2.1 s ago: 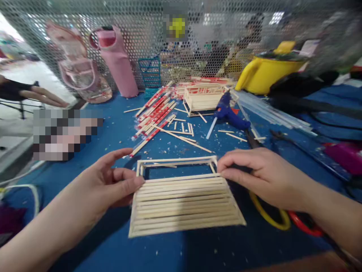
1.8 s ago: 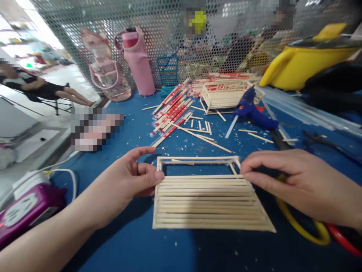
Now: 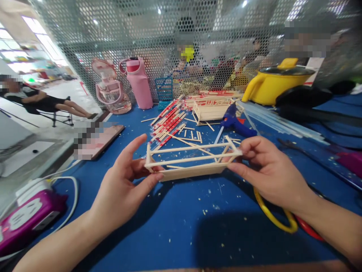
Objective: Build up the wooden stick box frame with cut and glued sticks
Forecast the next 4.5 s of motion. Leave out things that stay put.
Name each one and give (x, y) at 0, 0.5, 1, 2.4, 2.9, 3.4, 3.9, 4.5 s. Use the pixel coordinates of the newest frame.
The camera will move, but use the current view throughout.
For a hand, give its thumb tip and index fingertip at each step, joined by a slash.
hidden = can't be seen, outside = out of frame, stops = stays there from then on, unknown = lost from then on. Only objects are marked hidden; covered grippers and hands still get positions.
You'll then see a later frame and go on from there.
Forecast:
wooden stick box frame with slatted panel and open rails: (192, 162) (194, 161) (198, 164) (202, 168) (185, 176) (179, 165) (173, 169) (173, 169)
long thin wooden stick: (193, 159) (193, 159) (196, 148) (196, 157) (186, 165) hidden hidden hidden
left hand: (165, 174)/(146, 137) (164, 174)/(145, 137) (161, 172)/(140, 133) (156, 167)/(146, 138) (147, 164)/(127, 133) (229, 163)/(227, 168) (222, 165)/(225, 168) (202, 153)/(198, 162)
right hand: (227, 163)/(241, 156) (229, 164)/(239, 156) (230, 162)/(242, 152) (230, 158)/(239, 149) (226, 163)/(239, 152) (236, 157)/(241, 151) (235, 172)/(238, 149) (259, 170)/(268, 174)

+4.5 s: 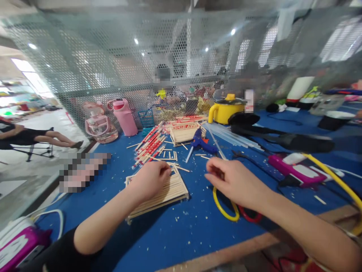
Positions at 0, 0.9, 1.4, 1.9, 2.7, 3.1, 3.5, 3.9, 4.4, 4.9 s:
long thin wooden stick: hidden (160, 224) (156, 239) (174, 217) (181, 211) (184, 217) (185, 209) (200, 234) (163, 181) (153, 177)
scissors with yellow and red handles: (232, 200) (265, 216) (228, 220) (225, 214) (227, 220) (227, 222) (227, 211) (225, 202) (222, 197) (222, 197)
left hand: (171, 169)/(171, 177) (181, 183)/(184, 188) (184, 193)/(181, 203) (183, 208)/(191, 208) (188, 207)/(193, 213) (194, 212)/(196, 229) (197, 203)/(197, 221) (210, 243)/(221, 226) (160, 179)/(159, 168) (128, 168)/(127, 183)
right hand: (208, 176)/(213, 178) (244, 225)/(234, 199) (198, 243)/(201, 192) (195, 237)/(209, 199) (196, 230)/(208, 213) (201, 228)/(211, 220) (205, 211)/(221, 223) (210, 199)/(234, 210) (173, 179)/(168, 184) (175, 170)/(173, 171)

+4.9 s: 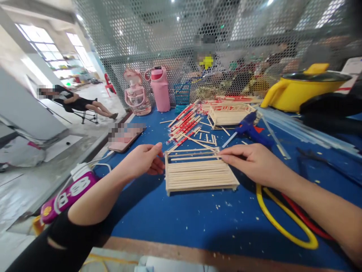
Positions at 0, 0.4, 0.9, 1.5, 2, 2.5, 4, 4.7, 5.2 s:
long thin wooden stick: (193, 158) (196, 158) (199, 159) (200, 160) (199, 161) (198, 161) (198, 168) (197, 164) (196, 162)
left hand: (169, 142)/(165, 157) (172, 151)/(162, 154) (178, 156)/(173, 147) (179, 157)/(172, 147) (177, 157)/(171, 147) (177, 159)/(172, 147) (176, 161)/(170, 149) (178, 163)/(174, 149) (178, 163)/(174, 148)
right hand: (221, 156)/(215, 157) (221, 158)/(217, 161) (223, 160)/(220, 164) (229, 156)/(235, 166) (226, 161)/(235, 169) (227, 154)/(228, 158) (240, 151)/(234, 153) (230, 163)/(223, 165) (229, 163)/(223, 164)

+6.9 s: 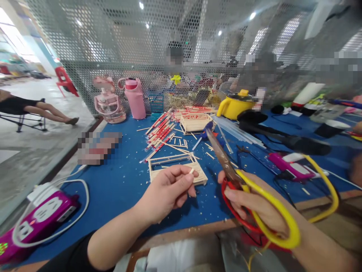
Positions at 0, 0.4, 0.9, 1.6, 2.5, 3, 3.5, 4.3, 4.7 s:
long thin wooden stick: (178, 189) (188, 181) (193, 182) (189, 190) (190, 189) (190, 188) (191, 188) (189, 169) (188, 162)
scissors with yellow and red handles: (244, 189) (221, 195) (220, 196) (219, 193) (219, 191) (218, 189) (218, 190) (229, 177) (227, 181)
left hand: (197, 173)/(197, 177) (197, 174)/(198, 180) (197, 181)/(202, 192) (197, 182)/(197, 206) (203, 185)/(204, 187) (199, 186)/(202, 186) (203, 183)/(205, 191) (190, 180)/(198, 169) (183, 162)/(191, 157)
right hand: (225, 192)/(217, 179) (204, 212)/(203, 177) (200, 213)/(204, 170) (198, 205)/(209, 189) (202, 214)/(210, 182) (200, 210)/(210, 175) (202, 194)/(217, 189) (213, 169)/(225, 166) (193, 162)/(190, 167)

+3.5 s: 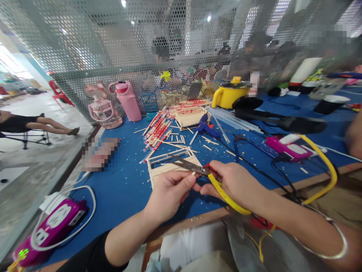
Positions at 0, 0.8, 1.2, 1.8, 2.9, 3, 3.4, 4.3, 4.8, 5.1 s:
wooden stick box frame with slatted panel and open rails: (173, 166) (173, 166) (173, 166) (173, 166) (172, 159) (174, 165) (174, 165) (171, 144) (181, 137) (184, 132)
long thin wooden stick: (187, 181) (185, 163) (183, 156) (172, 159) (173, 162) (173, 162) (173, 163) (171, 142) (180, 124) (184, 119)
scissors with yellow and red handles: (215, 180) (227, 166) (225, 169) stops
left hand: (197, 175)/(201, 182) (185, 173)/(193, 162) (178, 158)/(185, 151) (148, 156)/(146, 154) (158, 161)/(147, 157) (158, 161)/(147, 157) (154, 165)/(148, 155) (151, 151)/(134, 130) (153, 149)/(146, 138) (170, 158)/(170, 158)
right hand: (199, 185)/(214, 179) (210, 160)/(221, 156) (188, 156)/(186, 161) (194, 152)/(191, 154) (191, 150)/(201, 159) (190, 151)/(200, 160) (188, 153)/(196, 159) (193, 143)/(195, 147) (202, 130)/(203, 134) (206, 126)/(206, 131)

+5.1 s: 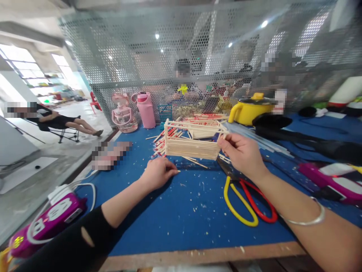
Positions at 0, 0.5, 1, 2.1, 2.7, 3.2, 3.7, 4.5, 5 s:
wooden stick box frame with slatted panel and open rails: (192, 142) (182, 164) (184, 165) (179, 167) (179, 165) (179, 165) (180, 164) (179, 167) (185, 168)
long thin wooden stick: (194, 129) (181, 145) (180, 147) (178, 149) (178, 157) (179, 158) (178, 158) (177, 157) (183, 163)
blue hot glue gun: (217, 140) (217, 140) (217, 140) (217, 140) (217, 140) (217, 140) (218, 139) (261, 124) hidden
left hand: (175, 169)/(175, 169) (155, 151)/(161, 157) (157, 155)/(157, 158) (162, 161)/(162, 167) (160, 168)/(158, 175) (160, 169)/(160, 169) (162, 172)/(161, 170) (163, 173)/(160, 182) (168, 178)/(167, 183)
right hand: (218, 139)/(218, 145) (201, 153)/(209, 162) (199, 155)/(206, 162) (201, 161)/(207, 164) (201, 164)/(204, 168) (204, 169)/(203, 167) (221, 143)/(220, 137) (255, 127)/(251, 132) unknown

